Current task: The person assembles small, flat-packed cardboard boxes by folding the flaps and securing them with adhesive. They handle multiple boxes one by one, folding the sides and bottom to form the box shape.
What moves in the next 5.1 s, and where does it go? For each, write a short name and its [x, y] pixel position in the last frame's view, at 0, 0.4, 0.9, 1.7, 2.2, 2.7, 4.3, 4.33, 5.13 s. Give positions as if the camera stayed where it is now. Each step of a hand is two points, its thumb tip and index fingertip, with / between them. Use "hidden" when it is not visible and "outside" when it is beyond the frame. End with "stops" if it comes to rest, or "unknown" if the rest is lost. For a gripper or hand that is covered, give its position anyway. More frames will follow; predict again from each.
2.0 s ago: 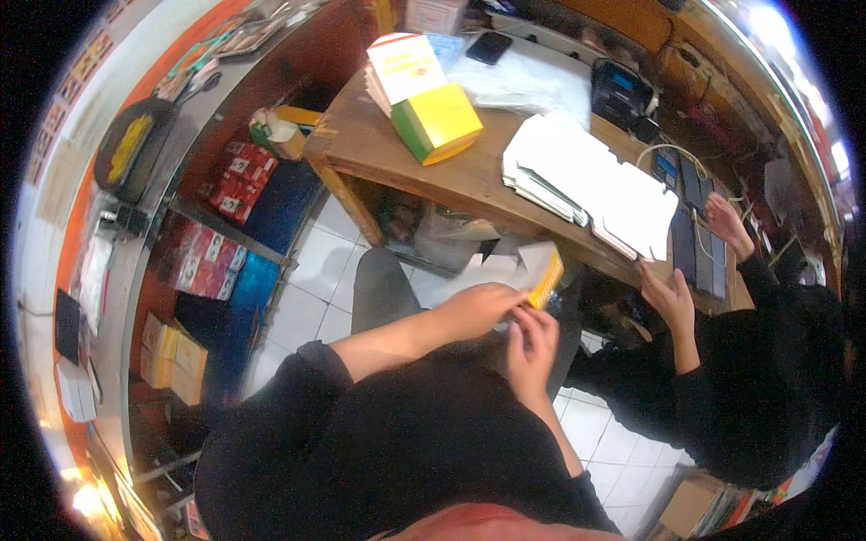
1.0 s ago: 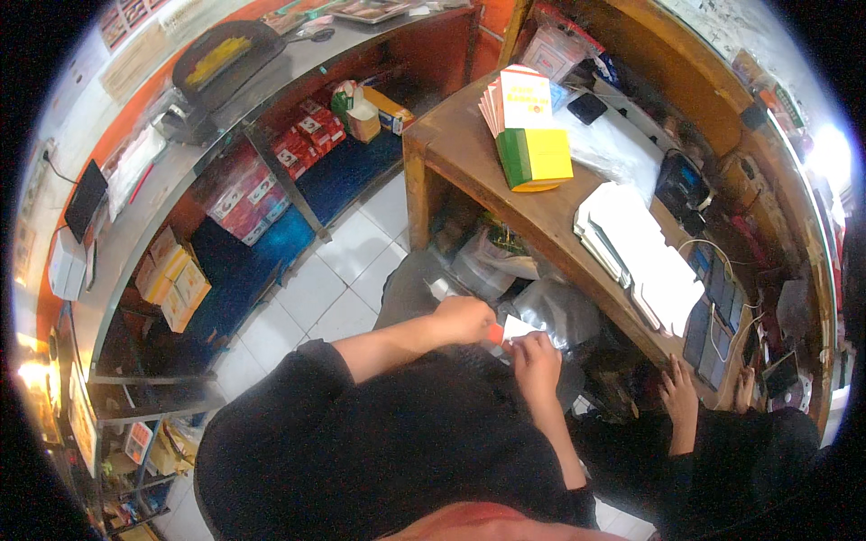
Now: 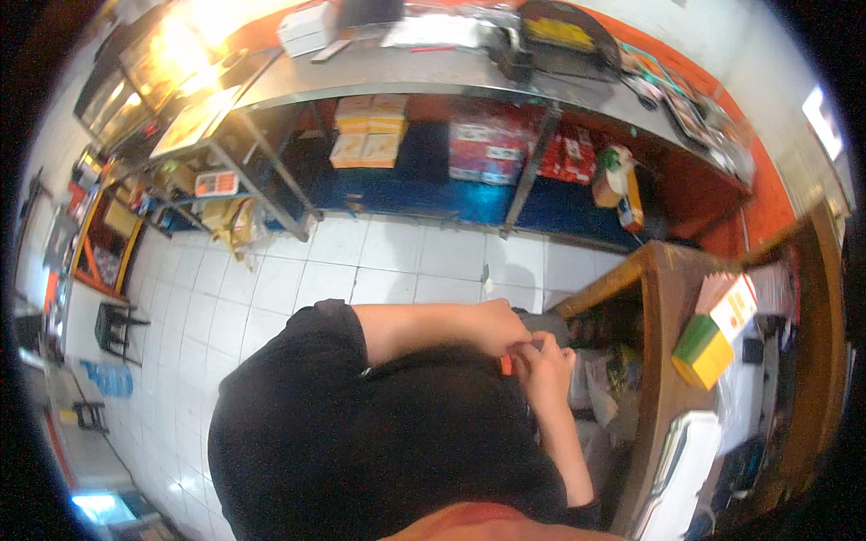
yellow, green and white cardboard food box: [510, 354] [543, 316] [573, 331] [555, 453] [562, 429] [576, 411] [576, 395] stops
left hand: [509, 356]/[511, 351] [437, 273]/[449, 254] [201, 277]/[195, 273] [533, 440]/[571, 442] [531, 424]/[539, 419] [543, 410]/[555, 412] [570, 415]/[570, 412] [570, 416]/[569, 413] [547, 426]/[564, 425]
right hand: [519, 358]/[519, 350] [544, 354]/[549, 341] [573, 370]/[578, 360] [541, 442]/[545, 442] [531, 429]/[544, 427] [557, 453]/[567, 444] [566, 425]/[560, 428] [566, 424]/[560, 428] [572, 413]/[584, 408]

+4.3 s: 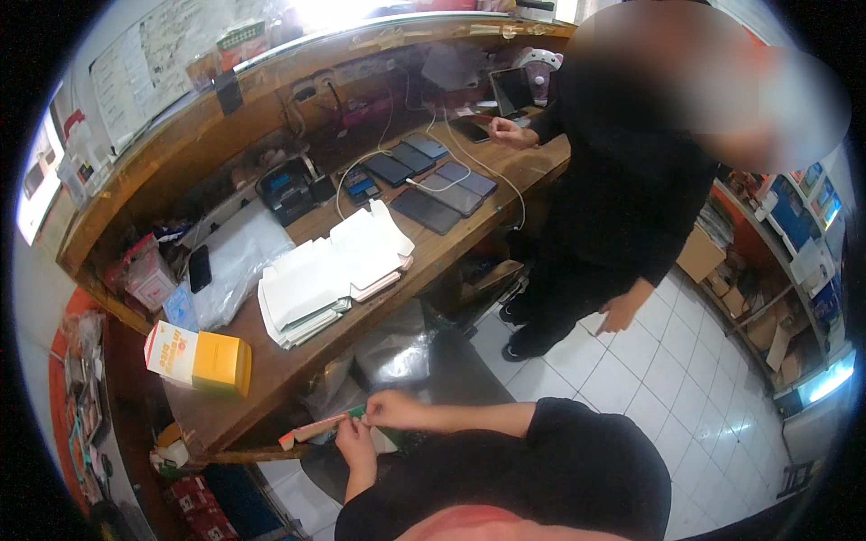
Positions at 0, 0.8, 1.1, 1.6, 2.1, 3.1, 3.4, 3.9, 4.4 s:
yellow, green and white cardboard food box: [338, 429] [336, 431] [320, 453] [338, 472] [318, 488] [303, 494] [302, 482] [308, 473] [299, 468]
left hand: [358, 418]/[356, 418] [382, 422]/[370, 409] [375, 427]/[363, 413] [297, 479]/[310, 467] [297, 488]/[295, 483] [293, 489]/[287, 481] [294, 479]/[290, 470] [299, 465]/[292, 454] [314, 456]/[305, 444]
right hand: [365, 420]/[372, 417] [350, 436]/[340, 425] [345, 448]/[330, 443] [312, 451]/[310, 448] [291, 456]/[292, 451] [297, 468]/[293, 465] [302, 460]/[298, 455] [309, 458]/[313, 454] [318, 456]/[310, 449]

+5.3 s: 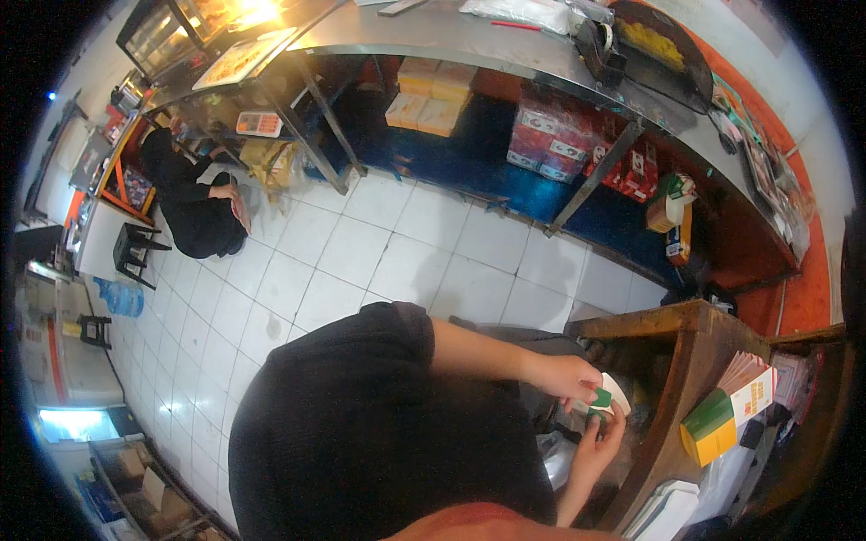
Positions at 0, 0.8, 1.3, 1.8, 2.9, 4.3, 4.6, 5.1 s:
yellow, green and white cardboard food box: [604, 396] [601, 407] [588, 410] [560, 432] [597, 426] [727, 494] [739, 412] [739, 411]
left hand: [591, 403]/[591, 403] [569, 416]/[575, 418] [556, 423]/[553, 422] [548, 421]/[550, 407] [663, 379]/[648, 390] [661, 391]/[679, 359] [605, 356]/[617, 342] [607, 377]/[620, 369]
right hand: [595, 420]/[612, 404] [575, 429]/[577, 427] [565, 428]/[568, 423] [577, 426]/[608, 409] [631, 425]/[628, 416] [663, 496]/[679, 509] [691, 417]/[719, 421] [686, 417]/[721, 425]

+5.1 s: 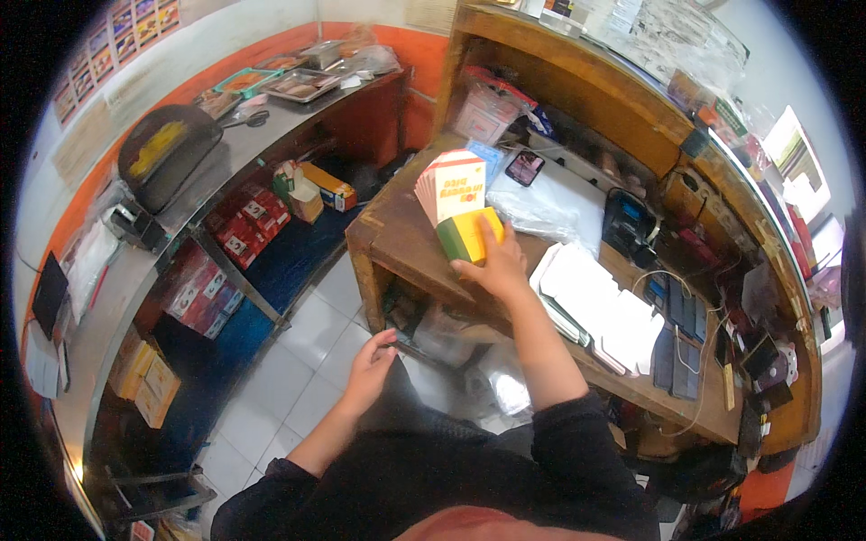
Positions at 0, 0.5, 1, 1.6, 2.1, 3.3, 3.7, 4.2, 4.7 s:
yellow, green and white cardboard food box: [602, 304] [574, 291] [580, 309] [379, 442] [369, 447] [404, 442] [391, 396] [437, 359] [548, 395]
left hand: [390, 352]/[390, 333] [360, 372]/[357, 353] [351, 384]/[348, 364] [422, 405]/[414, 389] [412, 408]/[417, 391] [431, 420]/[425, 403] [416, 378]/[424, 369] [414, 364]/[419, 356] [487, 391]/[493, 377]
right hand: [461, 266]/[487, 219] [577, 312]/[580, 300] [607, 286]/[608, 284] [456, 396]/[449, 387] [435, 400]/[423, 400] [451, 392]/[442, 379] [447, 380]/[448, 350] [444, 375]/[445, 366] [492, 393]/[494, 390]

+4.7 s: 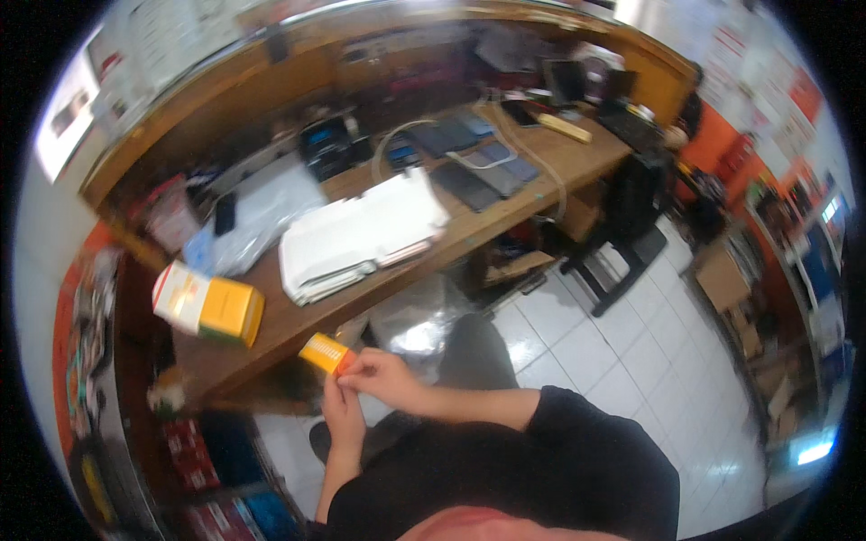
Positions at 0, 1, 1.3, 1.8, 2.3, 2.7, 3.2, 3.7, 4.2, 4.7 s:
yellow, green and white cardboard food box: [333, 358] [406, 383] [389, 395] [396, 416] [362, 380] [366, 406] [342, 395] [320, 395] [367, 394] [341, 388]
left hand: [348, 381]/[343, 367] [375, 403]/[372, 395] [373, 406]/[370, 401] [388, 420]/[381, 413] [385, 420]/[387, 416] [351, 383]/[371, 386] [358, 387]/[353, 385] [369, 386]/[367, 382] [322, 381]/[338, 375] [332, 376]/[330, 369]
right hand: [344, 383]/[347, 377] [424, 385]/[422, 380] [398, 399]/[391, 392] [397, 417]/[387, 418] [396, 370]/[391, 363] [385, 386]/[383, 382] [372, 379]/[380, 379] [361, 390]/[353, 369] [350, 367]/[344, 363] [347, 365]/[350, 358]

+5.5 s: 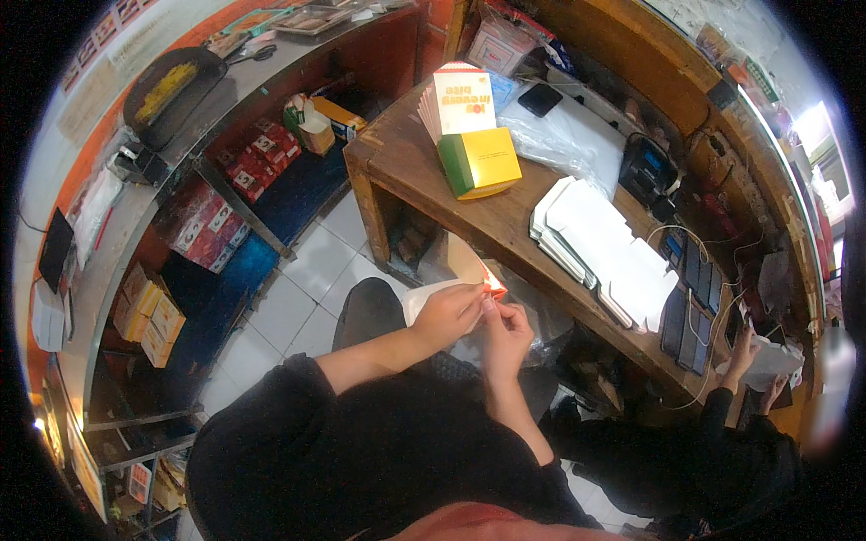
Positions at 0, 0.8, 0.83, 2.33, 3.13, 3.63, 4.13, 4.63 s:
yellow, green and white cardboard food box: [457, 285] [463, 331] [463, 332] [478, 353] [512, 269] [494, 254] [496, 279] [465, 131]
left hand: [482, 304]/[484, 292] [437, 298]/[440, 307] [442, 307]/[443, 312] [457, 325]/[454, 308] [506, 224]/[508, 224] [488, 229]/[482, 207] [470, 231]/[483, 216] [437, 131]/[428, 114]
right hand: [485, 305]/[485, 307] [494, 323]/[499, 310] [488, 329]/[493, 317] [498, 302]/[518, 261] [548, 254]/[538, 258] [500, 276]/[511, 241] [515, 301]/[526, 248] [456, 163]/[475, 134]

